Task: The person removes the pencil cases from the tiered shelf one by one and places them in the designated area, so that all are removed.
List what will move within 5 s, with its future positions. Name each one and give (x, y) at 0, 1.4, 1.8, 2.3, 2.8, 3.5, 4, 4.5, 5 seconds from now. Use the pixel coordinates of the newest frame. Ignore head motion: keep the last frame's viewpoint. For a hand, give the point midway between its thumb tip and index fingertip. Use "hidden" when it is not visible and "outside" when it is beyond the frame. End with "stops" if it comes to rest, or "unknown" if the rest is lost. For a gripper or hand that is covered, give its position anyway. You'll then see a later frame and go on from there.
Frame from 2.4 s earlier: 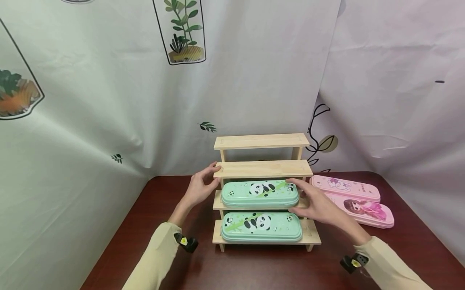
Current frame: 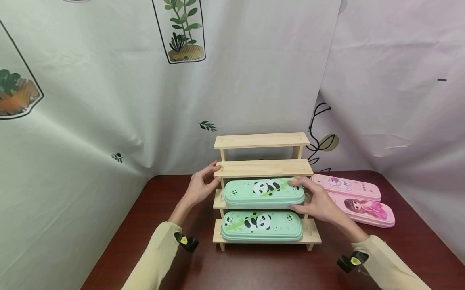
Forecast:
mint green panda pencil case: (264, 193) (282, 194) (288, 194) (298, 195) (307, 196) (323, 201) (336, 203) (346, 205) (357, 210)
right hand: (288, 199) (308, 201) (316, 203) (327, 205) (337, 207) (356, 213) (370, 217) (382, 222) (396, 230)

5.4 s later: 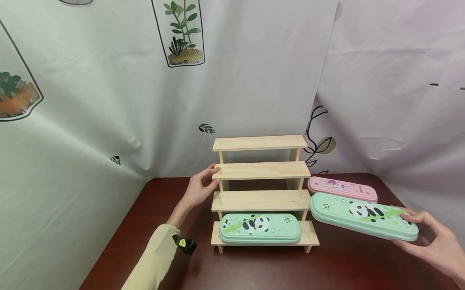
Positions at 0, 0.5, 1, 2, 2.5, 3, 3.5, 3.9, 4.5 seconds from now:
mint green panda pencil case: (363, 216) (371, 223) (374, 229) (368, 238) (365, 240) (362, 240) stops
right hand: (402, 236) (410, 245) (414, 252) (406, 261) (403, 261) (397, 259) (396, 257) stops

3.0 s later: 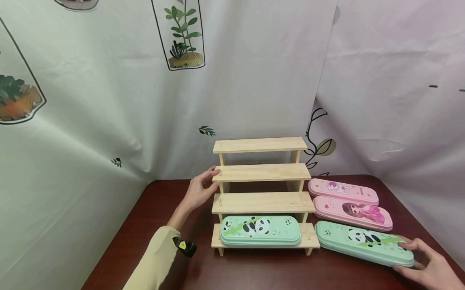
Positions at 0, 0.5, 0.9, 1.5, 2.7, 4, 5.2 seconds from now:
right hand: (399, 262) (397, 259) (396, 260) (394, 258) (326, 241) (289, 239) (287, 240)

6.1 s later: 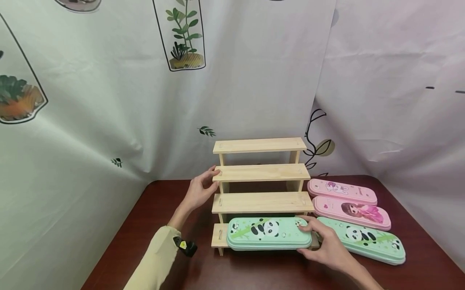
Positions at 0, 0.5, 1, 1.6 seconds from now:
mint green panda pencil case: (270, 233) (280, 235) (291, 234) (306, 238)
right hand: (298, 246) (310, 249) (323, 252) (340, 259)

